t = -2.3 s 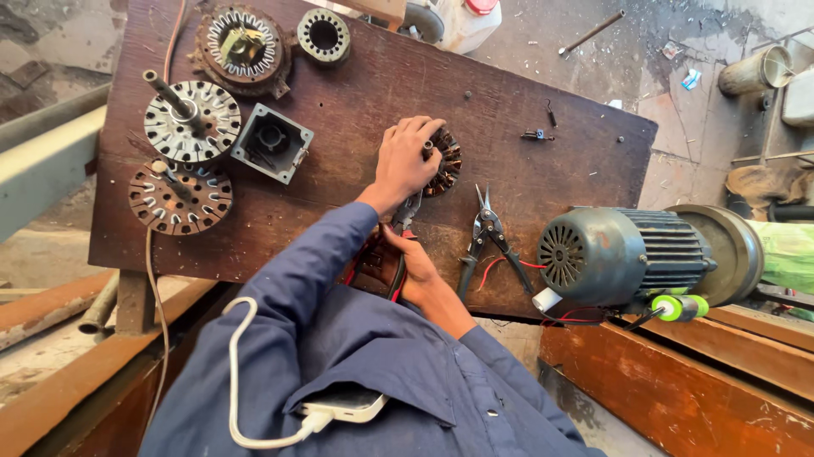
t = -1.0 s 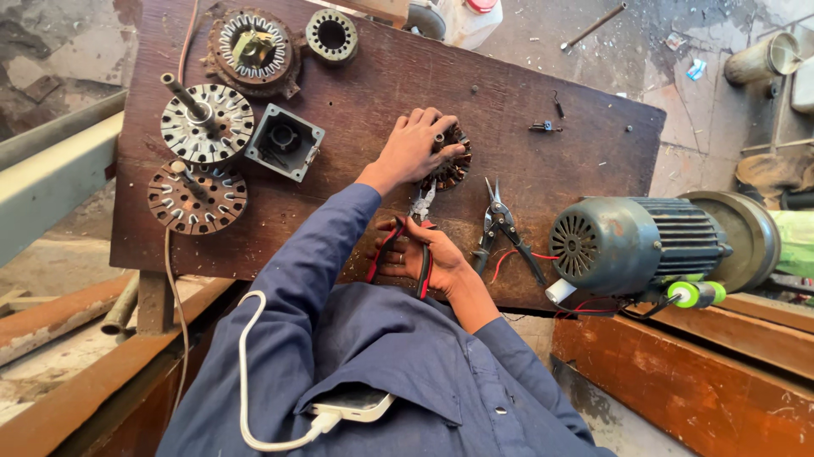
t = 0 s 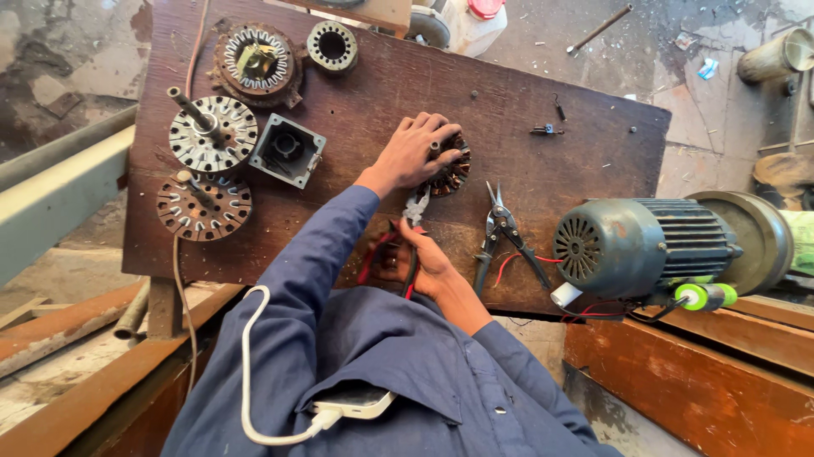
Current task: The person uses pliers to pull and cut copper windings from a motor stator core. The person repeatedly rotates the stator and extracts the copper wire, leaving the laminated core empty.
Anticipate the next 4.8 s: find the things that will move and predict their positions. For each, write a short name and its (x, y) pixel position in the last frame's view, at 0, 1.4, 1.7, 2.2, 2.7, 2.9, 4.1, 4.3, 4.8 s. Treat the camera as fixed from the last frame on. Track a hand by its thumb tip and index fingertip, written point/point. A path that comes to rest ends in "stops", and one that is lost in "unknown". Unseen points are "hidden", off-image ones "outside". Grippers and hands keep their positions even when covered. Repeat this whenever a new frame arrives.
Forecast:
red and black handled pliers: (408, 227) (420, 237) (431, 235) (431, 236) (437, 228) (431, 219) (419, 226) stops
right hand: (408, 220)/(386, 229) (426, 218)/(399, 258) (420, 223)/(406, 266) (426, 225)/(404, 244) (427, 217)/(421, 252) (422, 215)/(407, 244) (412, 232)/(390, 240) (410, 233)/(391, 241) (410, 226)/(387, 236)

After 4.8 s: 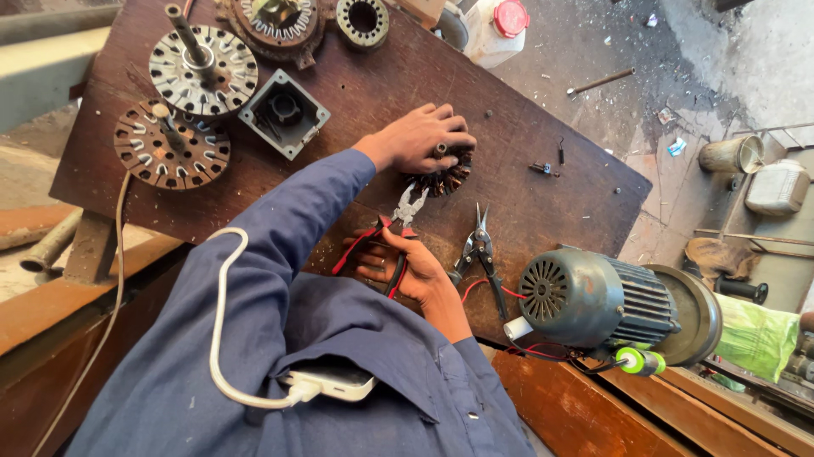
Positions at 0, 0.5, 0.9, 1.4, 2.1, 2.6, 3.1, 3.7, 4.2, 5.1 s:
right hand: (387, 228)/(360, 233) (386, 236)/(368, 235) (388, 231)/(369, 236) (388, 235)/(367, 242) (381, 220)/(354, 232) (380, 210)/(353, 219) (394, 217)/(364, 230) (394, 222)/(366, 220) (389, 223)/(368, 223) (379, 231)/(349, 230)

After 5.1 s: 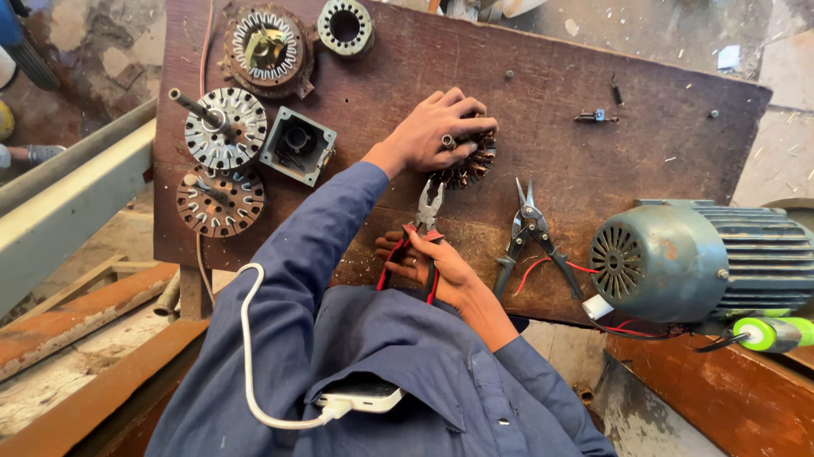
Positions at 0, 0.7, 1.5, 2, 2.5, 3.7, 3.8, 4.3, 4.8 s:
copper-wound stator core with shaft: (464, 156) (464, 156) (460, 160) (486, 177) (491, 190) (450, 193) (450, 193) (452, 194) (456, 197)
red and black handled pliers: (422, 231) (427, 226) (461, 244) (499, 262) (521, 227) (476, 284) (476, 284) (481, 271) (466, 282)
left hand: (470, 151)/(493, 125) (471, 152)/(495, 128) (478, 143)/(487, 121) (500, 140)/(497, 106) (481, 207)/(484, 142) (444, 166)/(440, 149) (443, 167)/(439, 150) (435, 168)/(447, 159) (441, 172)/(453, 168)
right hand: (416, 231)/(390, 236) (421, 216)/(403, 236) (451, 251)/(433, 254) (486, 245)/(480, 253) (482, 224)/(503, 221) (471, 299)/(460, 283) (472, 298)/(463, 286) (476, 276)/(479, 285) (478, 261)/(449, 267)

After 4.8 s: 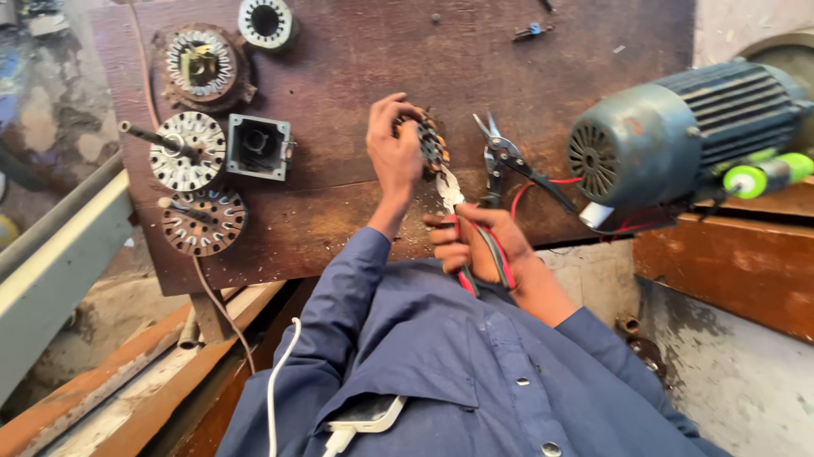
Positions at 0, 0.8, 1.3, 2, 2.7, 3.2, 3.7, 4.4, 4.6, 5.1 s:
copper-wound stator core with shaft: (425, 141) (420, 132) (418, 130) (417, 112) (420, 108) (421, 108) (420, 106) (420, 114) (419, 110) (423, 106)
red and black handled pliers: (459, 217) (461, 203) (453, 201) (447, 193) (457, 189) (449, 190) (465, 182) (481, 193) (475, 196) (466, 186)
small copper winding bundle: hidden hidden hidden hidden hidden hidden (449, 126) (461, 140) (470, 128) (470, 128)
left hand: (403, 121)/(413, 114) (401, 116)/(409, 112) (393, 111)/(402, 109) (398, 92)/(406, 88) (405, 90)/(414, 87) (405, 88)/(415, 87) (407, 89)/(416, 85) (407, 78)/(397, 69) (406, 72)/(383, 66) (410, 87)/(400, 65)
right hand: (464, 194)/(438, 209) (444, 229)/(439, 224) (437, 222)/(435, 212) (434, 206)/(422, 198) (472, 189)/(456, 190) (433, 200)/(435, 192) (464, 188)/(459, 183) (475, 204)/(483, 171) (467, 215)/(454, 203) (471, 196)/(447, 191)

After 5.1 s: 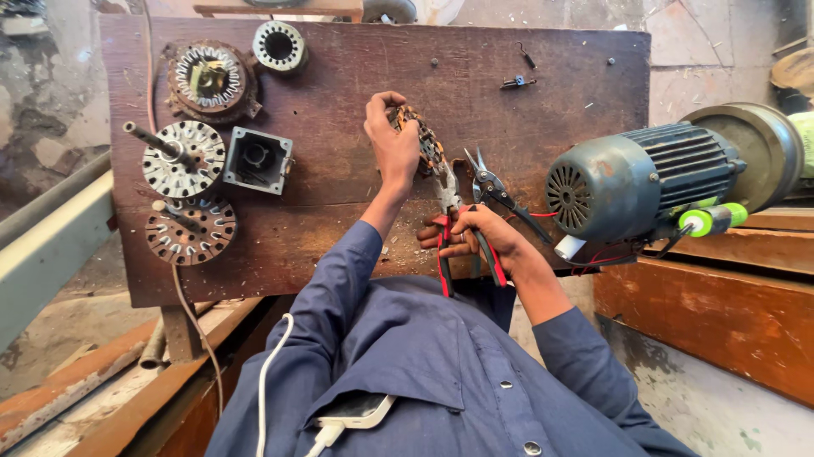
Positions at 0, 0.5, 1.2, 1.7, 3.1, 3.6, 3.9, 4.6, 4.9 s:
copper-wound stator core with shaft: (418, 140) (420, 137) (407, 115) (414, 120) (422, 134) (423, 128) (426, 135) stops
red and black handled pliers: (455, 216) (462, 208) (464, 213) (465, 217) (448, 207) (455, 193) (470, 186) (443, 215) (442, 215)
left hand: (408, 122)/(401, 102) (415, 100)/(406, 79) (392, 73)/(385, 70) (389, 76)/(386, 66) (426, 93)/(421, 93) (402, 98)/(413, 96) (405, 102)/(417, 101) (411, 91)/(398, 80) (410, 92)/(405, 83)
right hand: (460, 225)/(436, 220) (468, 220)/(440, 219) (468, 228)/(448, 223) (468, 228)/(445, 223) (442, 210)/(437, 209) (478, 215)/(457, 210) (455, 223)/(454, 208) (442, 243)/(426, 224) (438, 245)/(425, 219)

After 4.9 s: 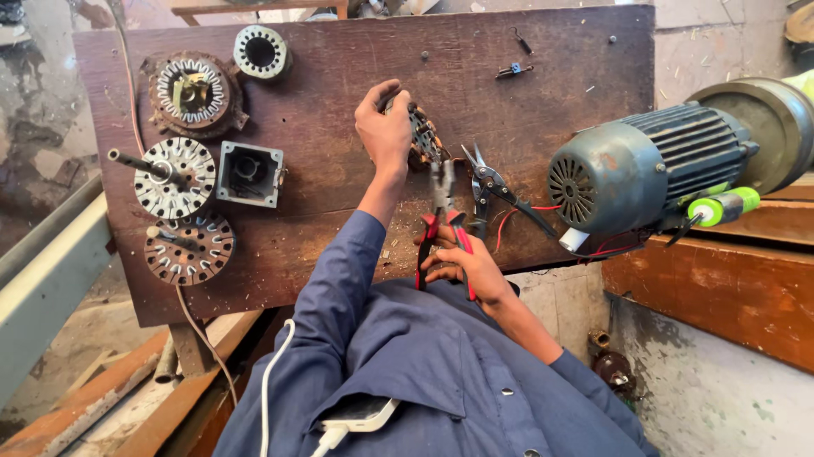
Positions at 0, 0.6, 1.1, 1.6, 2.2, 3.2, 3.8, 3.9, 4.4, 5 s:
red and black handled pliers: (443, 217) (443, 210) (447, 206) (463, 203) (461, 202) (454, 201) (459, 198) (461, 191) (453, 201) (440, 210)
left hand: (402, 91)/(396, 81) (396, 83)/(395, 76) (404, 99)/(372, 103) (417, 132)/(395, 125) (416, 133)/(398, 125) (417, 102)/(412, 89) (400, 99)/(405, 89) (405, 99)/(410, 87) (396, 101)/(389, 79) (423, 129)/(382, 124)
right hand: (440, 249)/(425, 222) (442, 243)/(426, 217) (449, 241)/(430, 230) (477, 238)/(452, 234) (472, 210)/(459, 213) (461, 222)/(436, 230) (452, 229)/(441, 222) (445, 230)/(444, 214) (454, 227)/(443, 208) (444, 243)/(426, 241)

